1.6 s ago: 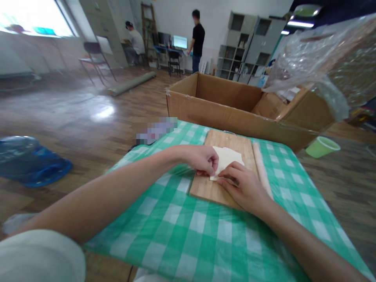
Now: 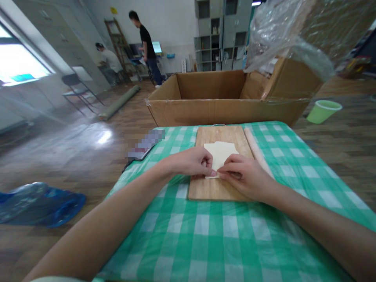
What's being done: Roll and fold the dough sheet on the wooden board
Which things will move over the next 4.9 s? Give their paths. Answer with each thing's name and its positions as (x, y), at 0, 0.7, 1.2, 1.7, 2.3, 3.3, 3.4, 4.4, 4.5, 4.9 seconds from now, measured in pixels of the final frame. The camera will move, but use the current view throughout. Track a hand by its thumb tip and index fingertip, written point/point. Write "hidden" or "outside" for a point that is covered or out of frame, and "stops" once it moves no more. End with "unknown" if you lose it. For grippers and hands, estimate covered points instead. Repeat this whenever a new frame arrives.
left hand: (219, 177)/(207, 175) (218, 182)/(209, 175) (223, 182)/(208, 174) (226, 178)/(209, 173) (219, 185)/(209, 175) (209, 184)/(209, 173) (210, 184)/(210, 173) (226, 176)/(213, 172) (229, 176)/(215, 172) (238, 179)/(235, 176)
right hand: (222, 174)/(218, 177) (228, 181)/(218, 179) (232, 176)/(228, 177) (228, 174)/(230, 168) (223, 174)/(227, 167) (213, 188)/(206, 182) (214, 187)/(207, 182) (232, 176)/(235, 167) (233, 181)/(237, 169) (238, 171)/(239, 173)

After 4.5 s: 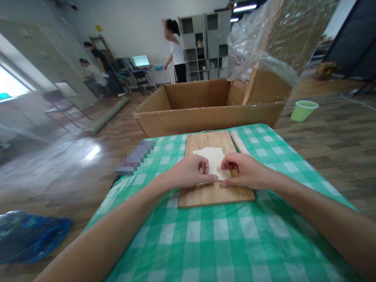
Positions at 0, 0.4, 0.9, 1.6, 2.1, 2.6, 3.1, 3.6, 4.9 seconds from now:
pale square dough sheet: (213, 163) (212, 158) (213, 157) (213, 158) (212, 158) (210, 165) (211, 167) stops
left hand: (218, 180)/(205, 177) (225, 182)/(223, 179) (223, 176)/(220, 179) (226, 176)/(222, 174) (226, 175)/(221, 172) (205, 153)/(201, 153) (199, 153)/(196, 156) (200, 152)/(200, 149) (196, 150)/(194, 155)
right hand: (221, 184)/(224, 172) (225, 174)/(226, 176) (225, 175)/(227, 178) (228, 171)/(229, 168) (224, 179)/(233, 172) (225, 166)/(231, 165) unknown

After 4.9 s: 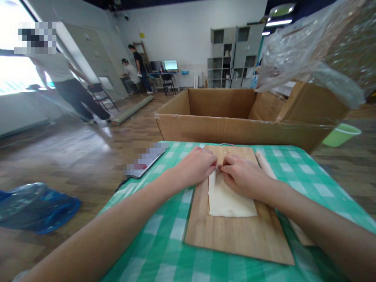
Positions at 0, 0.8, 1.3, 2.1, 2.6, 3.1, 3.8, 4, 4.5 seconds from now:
pale square dough sheet: (229, 196) (229, 196) (229, 194) (231, 193) (234, 197) (233, 194) (233, 195) (233, 196) (231, 204)
left hand: (214, 166)/(211, 172) (207, 172)/(209, 179) (208, 170)/(205, 172) (228, 171)/(228, 175) (224, 178)/(229, 180) (226, 177)/(229, 176) (228, 178)/(232, 178) (233, 180)/(238, 170) (239, 182)/(241, 178)
right hand: (225, 172)/(224, 176) (224, 173)/(223, 176) (220, 171)/(215, 173) unknown

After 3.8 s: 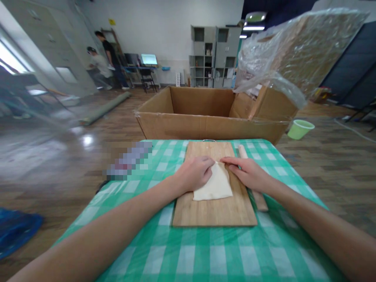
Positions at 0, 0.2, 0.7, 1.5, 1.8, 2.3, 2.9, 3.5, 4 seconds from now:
left hand: (210, 169)/(213, 170) (214, 171)/(218, 162) (219, 171)/(220, 168) (224, 167)/(225, 168) (223, 167)/(223, 169) (223, 167)/(224, 169) (208, 168)/(210, 172) (205, 167)/(203, 170) (205, 167)/(200, 175)
right hand: (230, 166)/(220, 162) (230, 168)/(227, 167) (226, 179)/(226, 177) (227, 170)/(223, 170) (227, 170)/(226, 174) (225, 172)/(225, 178) (229, 170)/(236, 183) (227, 172)/(239, 187) (212, 167)/(208, 170)

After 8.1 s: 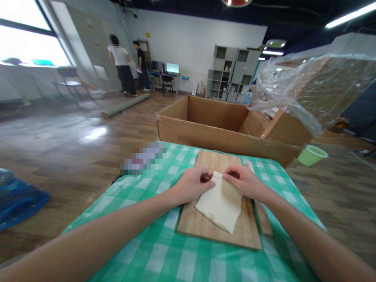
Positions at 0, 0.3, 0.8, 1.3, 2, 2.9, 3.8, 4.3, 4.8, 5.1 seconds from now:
pale square dough sheet: (221, 203) (220, 204) (217, 203) (217, 203) (212, 192) (215, 195) stops
wooden rolling pin: (257, 196) (257, 196) (257, 196) (258, 194) (231, 170) (229, 170) (222, 170) (216, 171) stops
left hand: (214, 184)/(213, 183) (216, 178)/(219, 187) (211, 177)/(212, 182) (211, 174)/(207, 182) (205, 169)/(200, 174) (199, 166)/(203, 159) (206, 168)/(207, 165) (199, 167)/(198, 169) (197, 169)/(198, 171) (198, 170)/(199, 170)
right hand: (222, 177)/(222, 180) (220, 179)/(213, 174) (231, 170)/(230, 166) (247, 184)/(261, 191) (224, 180)/(227, 179) (229, 176)/(230, 175) (227, 177)/(235, 181) (231, 168)/(231, 173) (230, 174)/(230, 168) (228, 172)/(228, 167)

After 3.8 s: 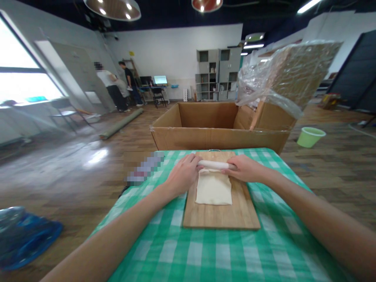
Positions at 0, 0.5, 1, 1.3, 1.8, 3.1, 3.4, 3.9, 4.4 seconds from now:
wooden rolling pin: (216, 165) (212, 167) (210, 168) (209, 168) (209, 170) (211, 168) (212, 170) (212, 179) (211, 178)
left hand: (202, 167)/(204, 164) (196, 167)/(196, 169) (195, 169)/(196, 171) (196, 170)/(197, 170) (194, 169)/(196, 172) (205, 162)/(205, 164) (208, 166)/(206, 166) (209, 187)/(207, 172) (210, 181)/(207, 169)
right hand: (222, 171)/(231, 173) (226, 162)/(228, 167) (225, 168)/(225, 163) (224, 166)/(224, 162) (222, 168)/(223, 167) (216, 162)/(215, 159) (216, 166)/(216, 161) (219, 184)/(217, 169) (216, 182)/(216, 168)

